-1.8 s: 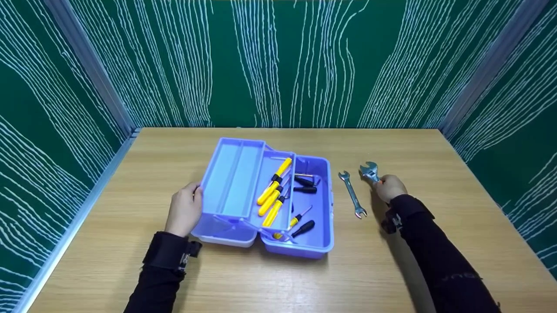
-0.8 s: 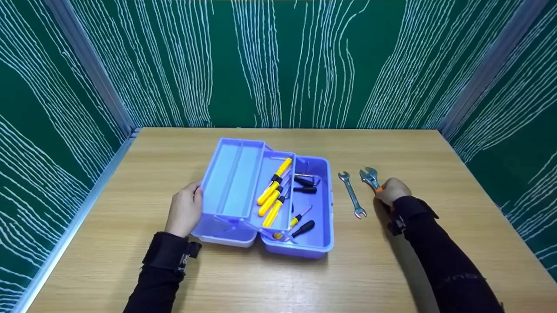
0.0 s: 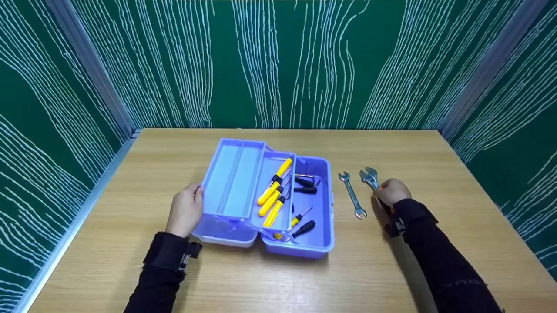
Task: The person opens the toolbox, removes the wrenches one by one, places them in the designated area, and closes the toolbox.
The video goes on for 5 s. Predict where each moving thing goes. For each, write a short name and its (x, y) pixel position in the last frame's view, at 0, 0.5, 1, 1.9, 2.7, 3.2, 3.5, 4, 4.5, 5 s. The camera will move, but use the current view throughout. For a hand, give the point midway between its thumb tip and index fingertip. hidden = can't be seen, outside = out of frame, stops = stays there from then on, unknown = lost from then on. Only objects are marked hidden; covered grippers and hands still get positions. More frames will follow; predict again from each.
purple toolbox with white lid: (265, 199) (265, 199) (265, 199) (265, 199) (265, 199) (266, 198) (267, 197) (268, 195) (273, 193) (281, 190)
left hand: (215, 184) (215, 184) (215, 185) (204, 188) (213, 207) (219, 202) (216, 198) (215, 187) (220, 174) (244, 173)
right hand: (388, 189) (363, 180) (338, 192) stops

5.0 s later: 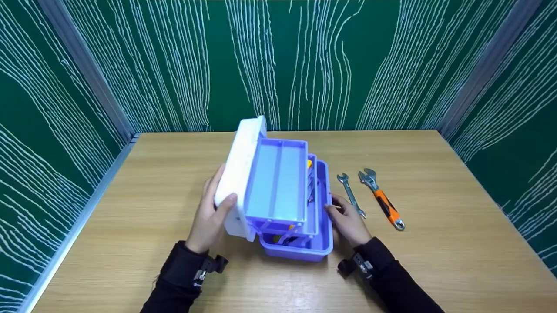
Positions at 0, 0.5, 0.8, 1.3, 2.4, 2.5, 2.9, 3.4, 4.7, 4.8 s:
purple toolbox with white lid: (278, 193) (289, 194) (291, 195) (295, 197) stops
left hand: (241, 177) (280, 183) (305, 192) (334, 208) (342, 219) stops
right hand: (337, 198) (339, 196) (340, 196) (340, 195) (341, 196) (341, 196) (341, 196) (343, 194) (358, 198) (360, 197)

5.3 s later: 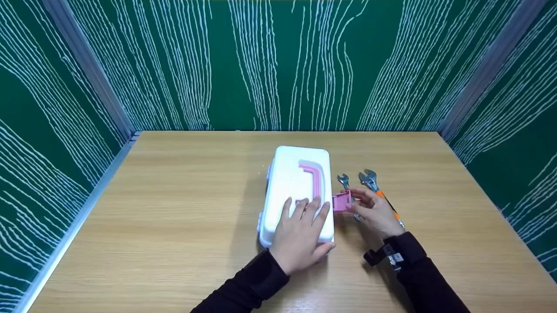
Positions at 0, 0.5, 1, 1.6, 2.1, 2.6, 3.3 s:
right hand: (357, 195) (352, 192) (346, 192) (343, 195) stops

